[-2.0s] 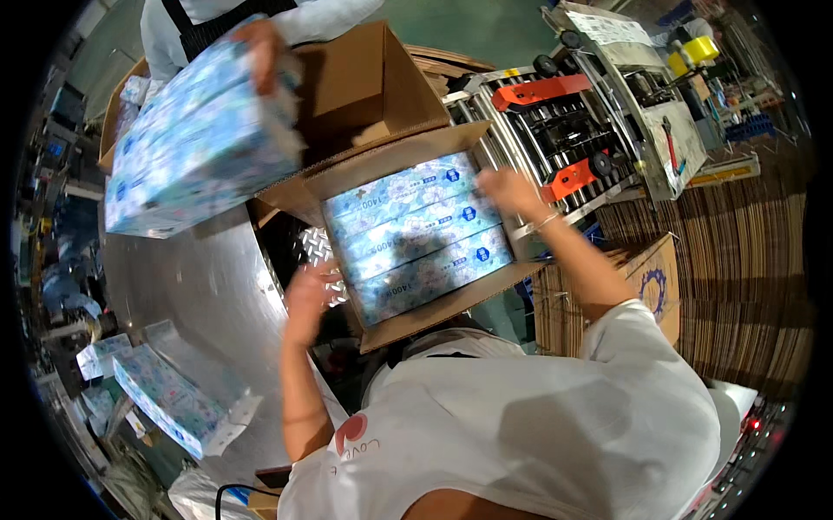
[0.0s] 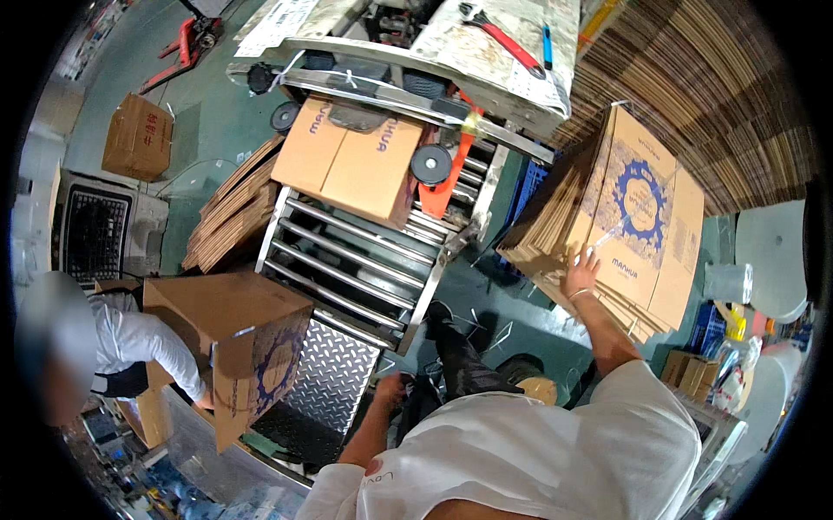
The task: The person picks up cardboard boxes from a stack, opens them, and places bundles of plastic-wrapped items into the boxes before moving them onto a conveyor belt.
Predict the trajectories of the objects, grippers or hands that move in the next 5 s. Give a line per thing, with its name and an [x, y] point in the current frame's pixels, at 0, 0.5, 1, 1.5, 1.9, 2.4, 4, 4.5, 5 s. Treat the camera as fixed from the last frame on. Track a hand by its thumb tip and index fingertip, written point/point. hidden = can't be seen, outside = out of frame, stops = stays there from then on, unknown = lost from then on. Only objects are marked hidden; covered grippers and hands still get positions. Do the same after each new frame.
brown cardboard box with blue logo: [638, 218] [650, 220] [717, 408] outside [315, 510] [307, 513] [317, 436] [321, 410] [328, 392]
left hand: [401, 375]/[401, 385] [373, 327]/[374, 329] [530, 345]/[537, 308] [231, 491]/[210, 470] [252, 503]/[251, 498] [252, 512]/[243, 501] [270, 462]/[253, 464] [275, 462]/[263, 460] [279, 460]/[271, 458]
right hand: [566, 274]/[572, 249] [581, 262]/[579, 245] [612, 398]/[615, 389] [716, 292]/[686, 236] [397, 366]/[414, 316] [388, 366]/[411, 320] [359, 269]/[375, 263] [383, 288]/[396, 304] [393, 301]/[398, 314]

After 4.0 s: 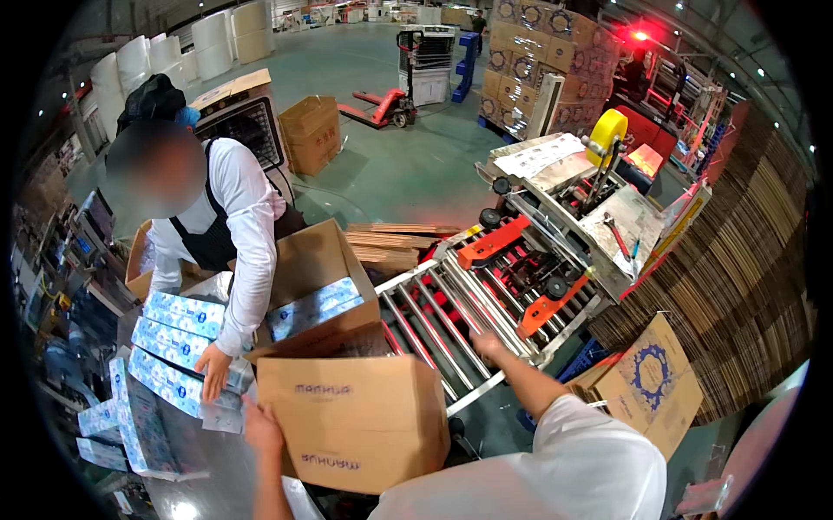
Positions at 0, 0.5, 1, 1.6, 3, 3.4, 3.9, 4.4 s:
brown cardboard box with blue logo: [351, 419] [354, 411] [356, 411] [417, 379] [352, 402] stops
blue floral tissue pack: hidden hidden [118, 447] [118, 447] [118, 447] [121, 458] [137, 482] outside
blue floral tissue pack: [143, 419] [143, 419] [143, 419] [143, 419] [143, 419] [143, 419] [143, 419] [148, 508]
left hand: [274, 407]/[249, 396] [261, 417]/[245, 408] [263, 421]/[250, 415] [343, 402]/[322, 378] [256, 492]/[251, 488] [150, 444]/[140, 438] [165, 475]/[164, 472] outside/[230, 513]
right hand: [467, 333]/[472, 340] [459, 364]/[457, 383] [456, 379]/[449, 394] [380, 446]/[381, 434] [395, 364]/[388, 332] [297, 439]/[269, 425] [209, 426]/[183, 420] [187, 511]/[162, 490]

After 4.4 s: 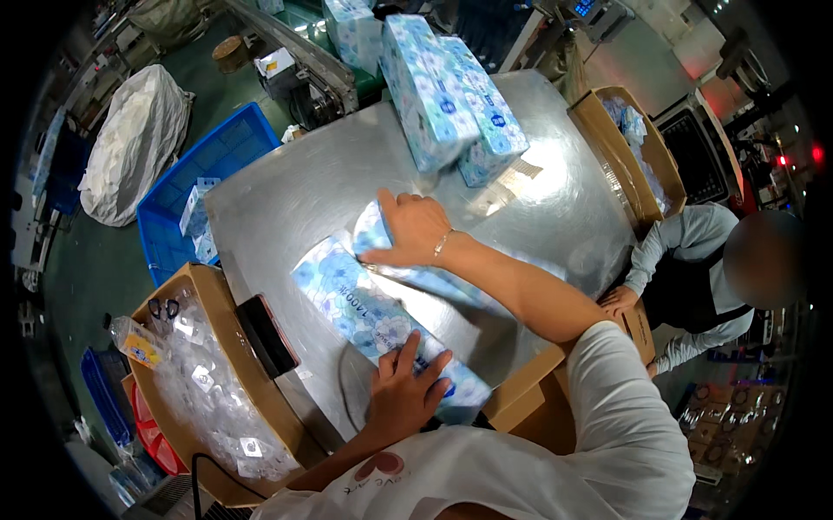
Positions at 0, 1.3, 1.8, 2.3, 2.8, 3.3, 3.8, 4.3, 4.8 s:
brown cardboard box with blue logo: [536, 403] [536, 403] [536, 403] [536, 403] [537, 442] [532, 424] [517, 402] stops
blue floral tissue pack: [384, 328] [403, 336] [559, 426] [526, 465] [508, 451] [478, 434] hidden hidden hidden
blue floral tissue pack: [436, 264] [464, 329] [638, 445] [543, 444] [526, 432] [501, 412] [496, 444] hidden hidden
blue floral tissue pack: [427, 94] [510, 317] [703, 471] [572, 431] [552, 422] [530, 401] [523, 429] hidden hidden
blue floral tissue pack: hidden [408, 137] [408, 137] [408, 137] [408, 137] [408, 137] [408, 137] [434, 152] [464, 267]
left hand: [444, 384]/[448, 361] [359, 328]/[365, 317] [470, 432]/[485, 410] [493, 443]/[496, 423] [488, 461]/[501, 459] [464, 455]/[468, 449] [234, 369]/[224, 369] [274, 393]/[274, 397] [242, 371]/[238, 373]
right hand: [384, 249]/[396, 191] [515, 306]/[490, 296] [644, 468]/[663, 431] [534, 452]/[561, 426] [515, 461]/[542, 434] [497, 415]/[508, 405] [427, 275]/[430, 249] [378, 232]/[391, 214] [504, 285]/[497, 261]

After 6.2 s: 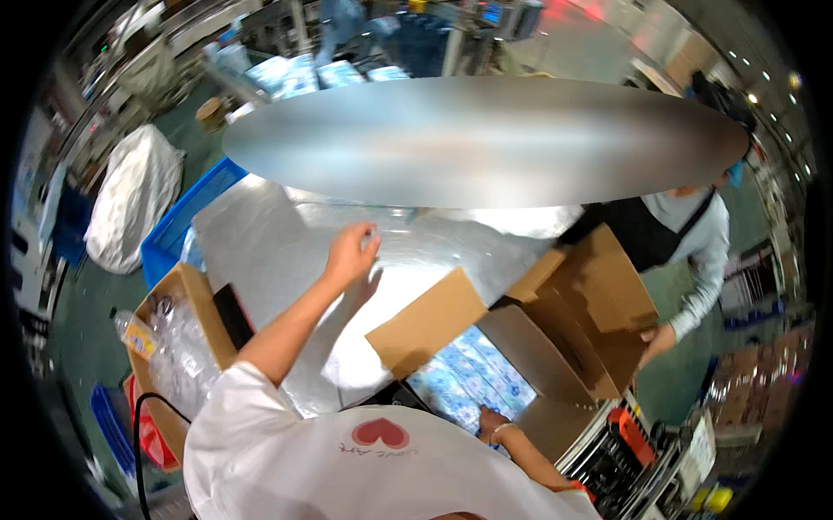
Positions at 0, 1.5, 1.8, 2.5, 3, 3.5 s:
blue floral tissue pack: hidden [342, 262] [360, 265] [355, 274] [348, 266] [340, 267]
blue floral tissue pack: [302, 78] [302, 78] [302, 78] [302, 78] [397, 157] [376, 206]
left hand: [380, 242]/[375, 230] [315, 173]/[307, 178] [359, 166]/[354, 174] [372, 219]/[361, 211] [346, 214]/[337, 215] [345, 202]/[322, 180]
right hand: [480, 437]/[484, 412] [377, 323]/[378, 263] [381, 334]/[391, 276] [384, 294]/[400, 254] [419, 161]/[442, 143] [392, 215]/[406, 209]

